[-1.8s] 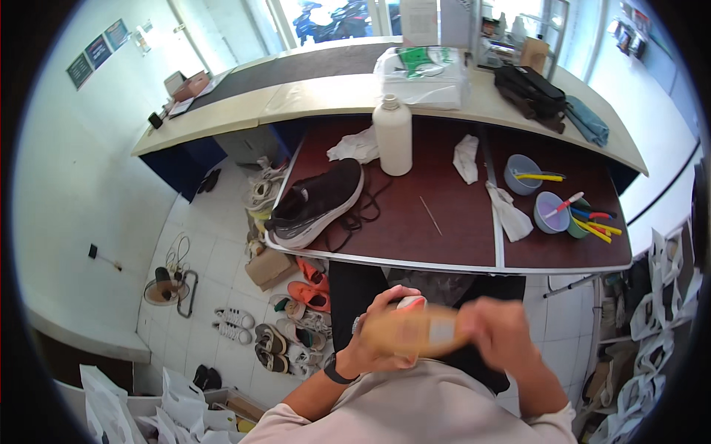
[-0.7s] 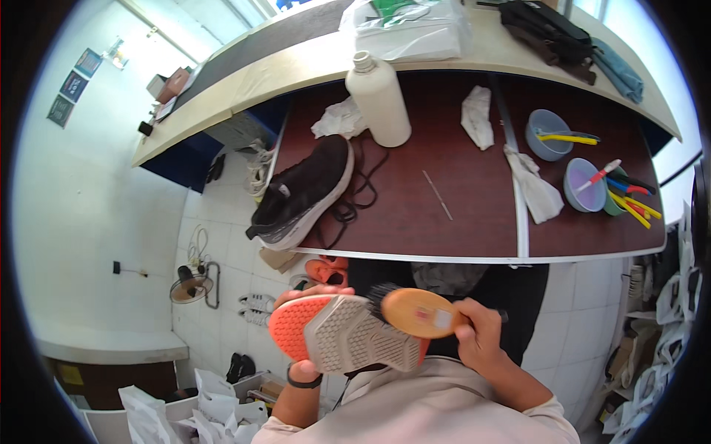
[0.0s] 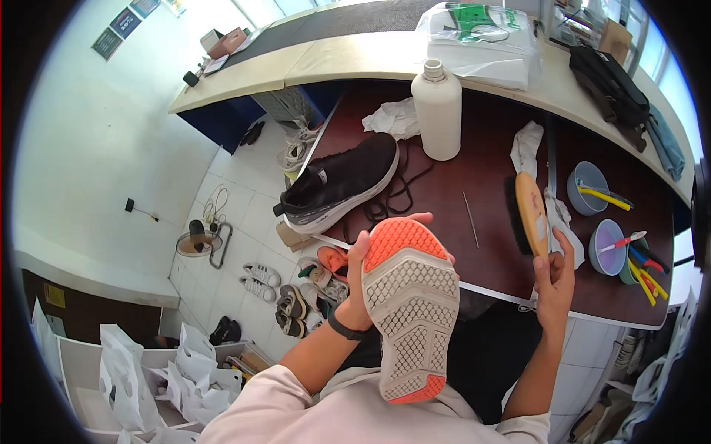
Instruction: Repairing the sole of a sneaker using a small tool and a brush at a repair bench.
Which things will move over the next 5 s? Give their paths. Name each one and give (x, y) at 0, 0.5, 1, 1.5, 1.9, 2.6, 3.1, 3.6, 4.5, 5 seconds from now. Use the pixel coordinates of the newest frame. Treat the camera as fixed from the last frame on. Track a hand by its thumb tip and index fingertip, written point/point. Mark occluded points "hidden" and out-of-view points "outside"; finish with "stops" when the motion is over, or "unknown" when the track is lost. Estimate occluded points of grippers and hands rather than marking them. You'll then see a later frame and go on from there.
black sneaker with orange and white sole: (409, 309) (413, 321) (419, 331) (390, 332) (378, 335) (373, 299) (407, 310) (404, 324) stops
wooden shoe brush: (534, 231) (532, 238) (530, 244) (530, 240) (515, 230) (535, 205) stops
thin metal pick tool: (470, 219) (470, 219) (470, 219) (470, 219) (470, 219) (470, 219) (470, 219) (464, 235) (474, 235) (476, 241)
left hand: (350, 228)/(425, 214) (380, 226)/(445, 234) (389, 236)/(450, 246) (366, 247)/(428, 256) (352, 265)/(404, 273) (332, 269)/(385, 258) (384, 275)/(412, 273) (379, 282)/(407, 276) (376, 279)/(418, 276) (369, 279)/(413, 272)
right hand: (540, 257)/(555, 231) (536, 251)/(543, 228) (533, 252)/(542, 231) (530, 259)/(541, 236) (513, 272)/(526, 236) (533, 233)/(543, 211) (464, 246)/(465, 238) (478, 248)/(481, 228) (491, 252)/(491, 242) (498, 258)/(496, 249)

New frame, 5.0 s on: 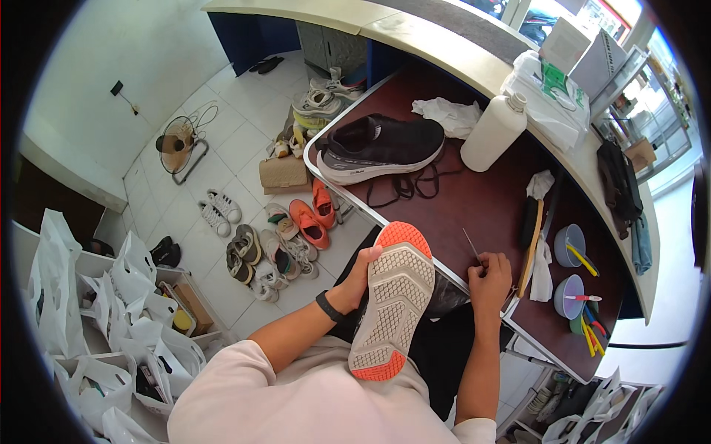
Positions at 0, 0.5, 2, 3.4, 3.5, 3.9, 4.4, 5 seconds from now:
black sneaker with orange and white sole: (392, 300) (402, 301) (421, 308) (428, 310) stops
thin metal pick tool: (473, 248) (483, 260) (501, 275) (454, 341) (461, 337) (445, 345) (452, 342) (443, 348)
left hand: (378, 246)/(413, 254) (385, 240)/(419, 251) (410, 250)/(435, 266) (427, 269)/(443, 277) (428, 270)/(443, 277) unknown
right hand: (482, 269)/(484, 261) (479, 271)/(485, 264) (488, 277)/(497, 272) (425, 339)/(440, 337) (435, 334)/(449, 334) (417, 342)/(430, 342) (423, 338)/(437, 341) (417, 341)/(430, 340)

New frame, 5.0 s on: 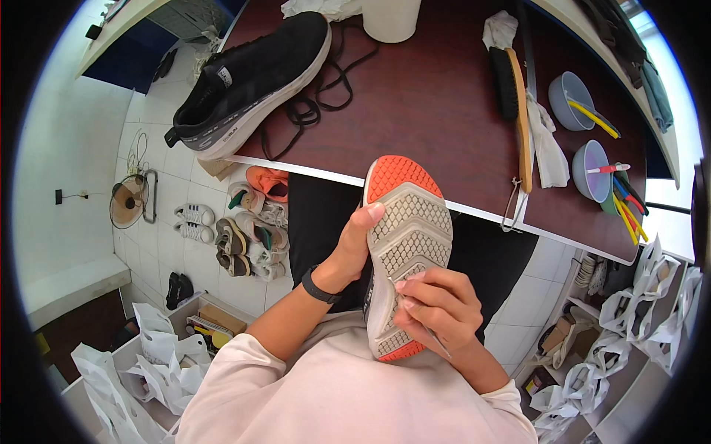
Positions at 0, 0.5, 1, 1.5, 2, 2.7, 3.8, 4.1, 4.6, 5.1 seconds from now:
thin metal pick tool: (428, 327) (454, 309) (459, 315) (459, 317) (451, 314) (463, 314) (458, 302) (468, 305) (471, 299) (466, 306)
left hand: (378, 205)/(414, 198) (381, 207)/(413, 198) (379, 210)/(410, 201) (377, 213)/(410, 205) (373, 211)/(407, 201) (376, 212)/(408, 202) (390, 209)/(418, 197) (398, 213)/(412, 191) (402, 213)/(412, 187) (394, 214)/(408, 191)
right hand: (406, 300)/(418, 303) (427, 280)/(443, 281) (435, 287)/(450, 290) (437, 288)/(452, 293) (431, 286)/(444, 293) (441, 288)/(455, 294) (432, 281)/(449, 285) (443, 282)/(457, 286) stops

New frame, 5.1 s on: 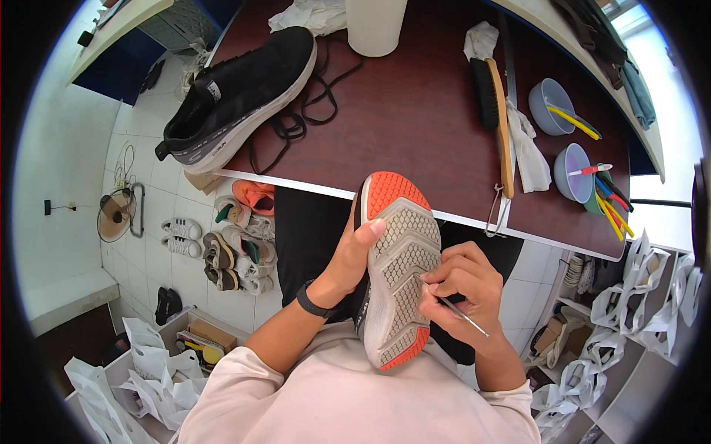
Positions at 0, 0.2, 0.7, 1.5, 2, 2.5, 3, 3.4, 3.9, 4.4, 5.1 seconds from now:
black sneaker with orange and white sole: (397, 270) (398, 269) (399, 269) (397, 263) (361, 202) (423, 164) (437, 176) (429, 184) (435, 185) (427, 205) (421, 216)
thin metal pick tool: (455, 309) (459, 306) (467, 307) (494, 189) (474, 128) (529, 159) stops
left hand: (381, 223)/(394, 200) (383, 223)/(393, 199) (380, 222)/(389, 198) (384, 289)/(385, 219) (343, 190)/(316, 145) (404, 261)/(387, 130) (431, 298)/(386, 199) (450, 321)/(405, 279) (455, 323)/(367, 337) (440, 351)/(371, 360) (420, 355)/(355, 355)
right hand: (430, 292)/(445, 293) (426, 293)/(442, 295) (431, 288)/(448, 293) (459, 193)/(473, 179) (455, 155)/(458, 133) (436, 246)/(452, 165) (495, 267)/(435, 210) (477, 241)/(437, 227) (484, 252)/(425, 217) (497, 283)/(444, 215) (502, 321)/(457, 221)

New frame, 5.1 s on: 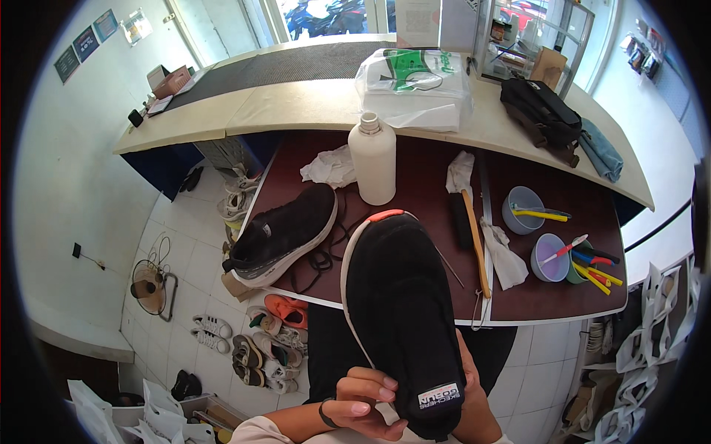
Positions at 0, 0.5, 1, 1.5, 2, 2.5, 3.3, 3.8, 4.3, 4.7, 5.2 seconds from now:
black sneaker with orange and white sole: (404, 320) (413, 302) (396, 340) (404, 324) (379, 306) (339, 353) (324, 377) (312, 346) (366, 343) (367, 334) (366, 328)
wooden shoe brush: (471, 238) (471, 238) (471, 238) (471, 238) (471, 238) (470, 228) (403, 365) (460, 306) (475, 329) (470, 308) (442, 329)
left hand: (414, 415)/(360, 401) (405, 381)/(357, 347) (350, 347)/(337, 331) (344, 362)/(354, 345) (336, 308)/(371, 296) (334, 350)/(360, 337) (363, 310)/(382, 289) (304, 325)/(329, 291) (355, 398)/(360, 347) (358, 395)/(361, 348) (368, 393)/(374, 340)
right hand: (468, 380)/(436, 321) (425, 382)/(446, 305) (420, 364)/(442, 297) (418, 350)/(439, 291) (451, 297)/(462, 255) (482, 264)/(486, 233) (433, 393)/(433, 372) (463, 339)/(474, 311) (472, 356)/(487, 330) (474, 329)/(479, 308) (441, 348)/(445, 337)

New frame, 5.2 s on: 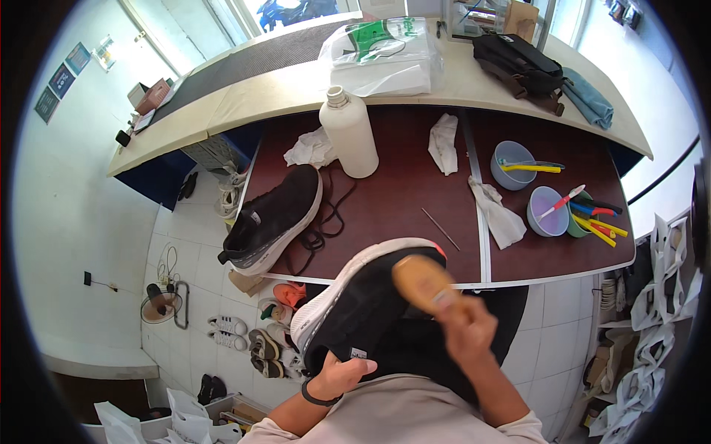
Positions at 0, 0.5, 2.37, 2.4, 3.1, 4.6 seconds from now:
black sneaker with orange and white sole: (361, 302) (363, 292) (369, 244) (367, 245) (339, 237) (203, 292)
wooden shoe brush: (437, 295) (419, 308) (466, 232) (485, 224) (491, 245) (437, 329)
left hand: (371, 368)/(371, 313) (314, 361)/(353, 296) (261, 305)/(353, 262) (263, 301)/(354, 252) (239, 302)/(320, 252) (167, 374)/(190, 317)
right hand: (442, 315)/(443, 303) (429, 318)/(419, 312) (462, 281)/(459, 269) (474, 268)/(473, 257) (487, 278)/(482, 273) (453, 355)/(444, 342)

